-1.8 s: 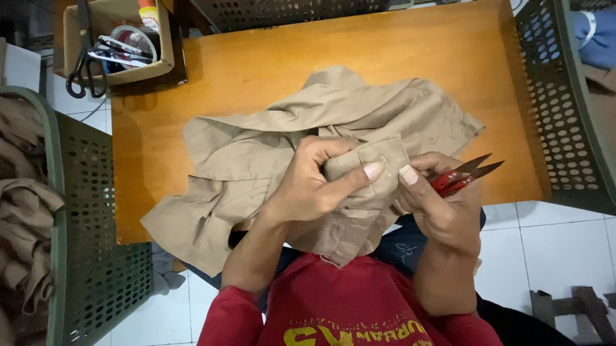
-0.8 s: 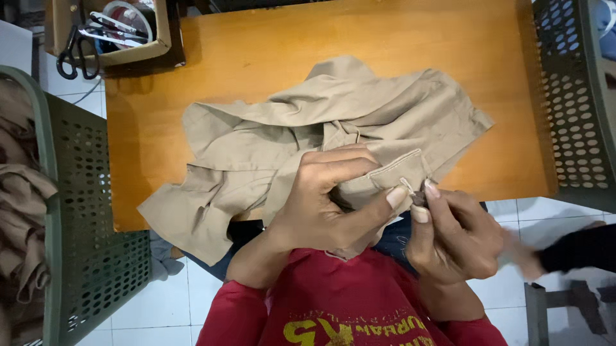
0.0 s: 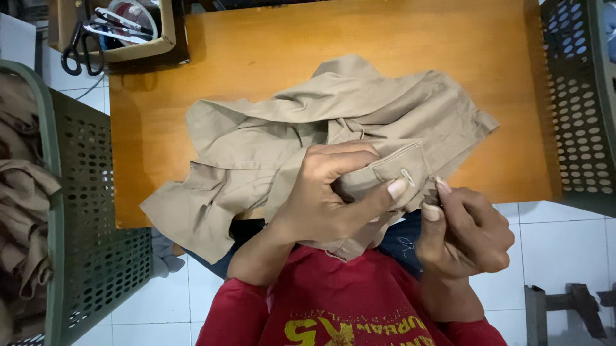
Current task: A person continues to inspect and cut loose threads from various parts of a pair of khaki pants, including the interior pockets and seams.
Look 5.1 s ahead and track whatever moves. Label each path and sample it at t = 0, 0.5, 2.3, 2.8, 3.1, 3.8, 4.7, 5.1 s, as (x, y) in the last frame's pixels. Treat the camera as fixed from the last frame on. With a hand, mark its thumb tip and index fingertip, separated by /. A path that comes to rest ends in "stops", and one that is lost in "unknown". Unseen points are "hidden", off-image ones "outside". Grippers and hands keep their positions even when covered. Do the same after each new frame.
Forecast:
red thread snips: (432, 197) (489, 150) (492, 167) stops
left hand: (403, 181)/(367, 195) (293, 107)/(282, 126) (362, 221)/(351, 218) (354, 224)/(362, 220) (359, 225)/(366, 220) (363, 209)/(362, 206) (357, 204)/(354, 201) (358, 213)/(356, 213)
right hand: (434, 199)/(442, 187) (485, 131)/(485, 139) unknown

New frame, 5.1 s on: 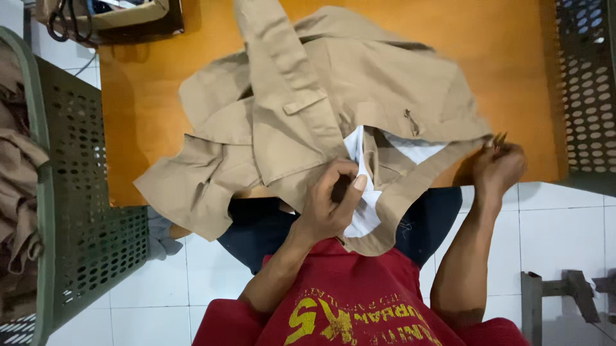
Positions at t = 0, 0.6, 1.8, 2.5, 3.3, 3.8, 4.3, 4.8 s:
red thread snips: (498, 145) (402, 155) (508, 119) (374, 169) (371, 174) (512, 104) (503, 111) (503, 111)
left hand: (362, 180)/(360, 181) (365, 170)/(366, 174) (362, 179)/(355, 185) (365, 188)/(361, 184) (364, 189)/(357, 186) (348, 186)/(344, 187) (356, 187)/(347, 190) (362, 194)/(352, 192)
right hand: (495, 142)/(497, 145) (403, 165)/(402, 148) (497, 105)/(495, 109) (376, 177)/(370, 169) (375, 179)/(369, 174) (505, 86)/(503, 92) (393, 135)/(400, 114) (361, 165)/(360, 163)

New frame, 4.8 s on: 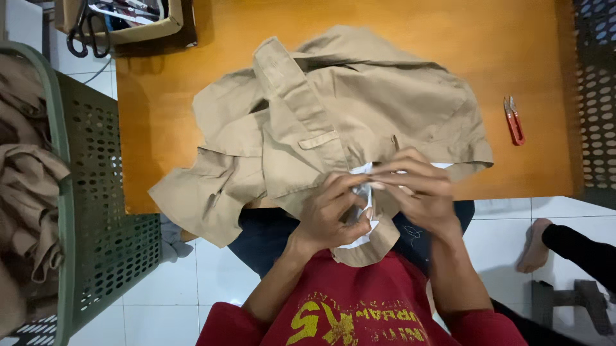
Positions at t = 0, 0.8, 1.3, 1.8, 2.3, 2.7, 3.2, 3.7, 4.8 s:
khaki pants: (329, 136) (329, 137) (348, 127) (355, 121) (349, 140) (346, 137) (301, 123) (302, 138) (295, 148)
left hand: (371, 211)/(361, 208) (302, 162)/(259, 135) (212, 146)/(218, 122) (380, 135)/(311, 74) (306, 50)/(313, 35) (283, 70)/(272, 75) outside/(181, 12) (263, 110)/(183, 112) (341, 200)/(336, 179)
right hand: (371, 182)/(369, 181) (398, 151)/(394, 138) outside outside (458, 56)/(465, 67) (481, 57)/(478, 63) (433, 155)/(436, 107) (359, 194)/(366, 198) (354, 175)/(403, 112)

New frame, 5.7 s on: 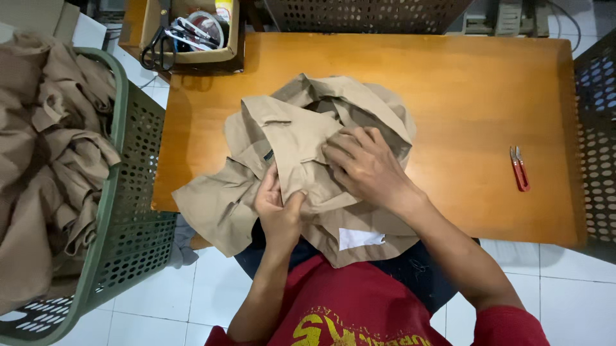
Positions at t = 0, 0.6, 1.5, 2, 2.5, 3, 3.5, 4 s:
khaki pants: (308, 168) (311, 165) (311, 167) (311, 166) (322, 162) (315, 164) (317, 172) (316, 169)
left hand: (308, 192)/(279, 156) (330, 158)/(340, 120) (334, 157)/(354, 149) (349, 144)/(352, 137) (313, 123)/(317, 117) (331, 204)/(299, 162) (364, 162)/(378, 151) (393, 150)/(378, 142)
right hand: (333, 162)/(325, 152) (398, 138)/(383, 126) (386, 149)/(382, 129) (388, 134)/(387, 121) (402, 167)/(401, 147) (417, 162)/(406, 156) (388, 173)/(387, 161) (404, 186)/(400, 174)

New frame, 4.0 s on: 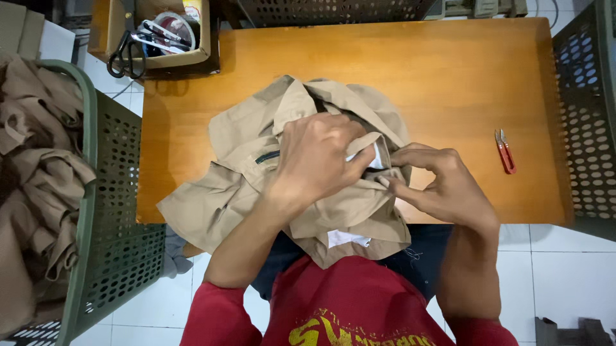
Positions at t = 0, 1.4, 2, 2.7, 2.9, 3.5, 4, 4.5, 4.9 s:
khaki pants: (300, 171) (302, 165) (304, 165) (301, 160) (299, 154) (300, 157) (297, 162) stops
left hand: (377, 147)/(361, 139) (318, 191)/(305, 169) (305, 187)/(303, 180) (293, 179)/(268, 194) (313, 197)/(290, 204) (331, 210)/(310, 190) (277, 168)/(247, 130) (280, 183)/(289, 147) (270, 174)/(253, 125)
right hand: (391, 181)/(387, 170) (386, 176)/(379, 195) (346, 195)/(361, 177) (339, 186)/(360, 148) (335, 199)/(370, 130) (357, 196)/(384, 138) (332, 175)/(338, 175) (312, 186)/(328, 140) (336, 156)/(344, 173)

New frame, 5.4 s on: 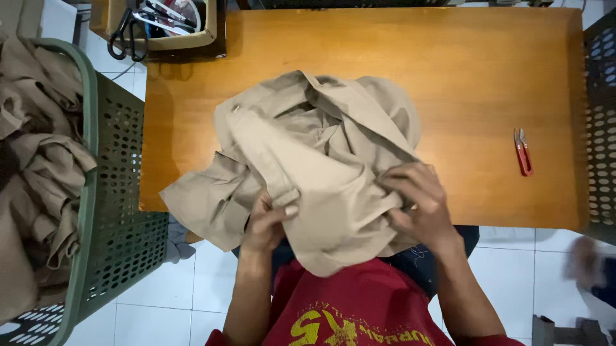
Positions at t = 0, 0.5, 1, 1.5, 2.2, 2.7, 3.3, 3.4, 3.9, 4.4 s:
khaki pants: (310, 168) (307, 173) (323, 144) (319, 158) (324, 149) (317, 152) stops
left hand: (297, 208)/(295, 186) (353, 223)/(343, 193) (299, 98)/(278, 46) (352, 166)/(354, 152) (393, 164)/(369, 131) (351, 152)/(331, 172) (355, 145)/(323, 167) (354, 137)/(336, 161) (326, 148)/(332, 151) (342, 147)/(346, 148)
right hand: (379, 205)/(380, 185) (375, 290)/(398, 196) (424, 135)/(438, 122) (361, 47)/(365, 41) (400, 152)/(404, 140) (423, 133)/(410, 128) (417, 118)/(404, 111) (415, 116)/(404, 111) (417, 162)/(416, 138) (425, 161)/(419, 147)

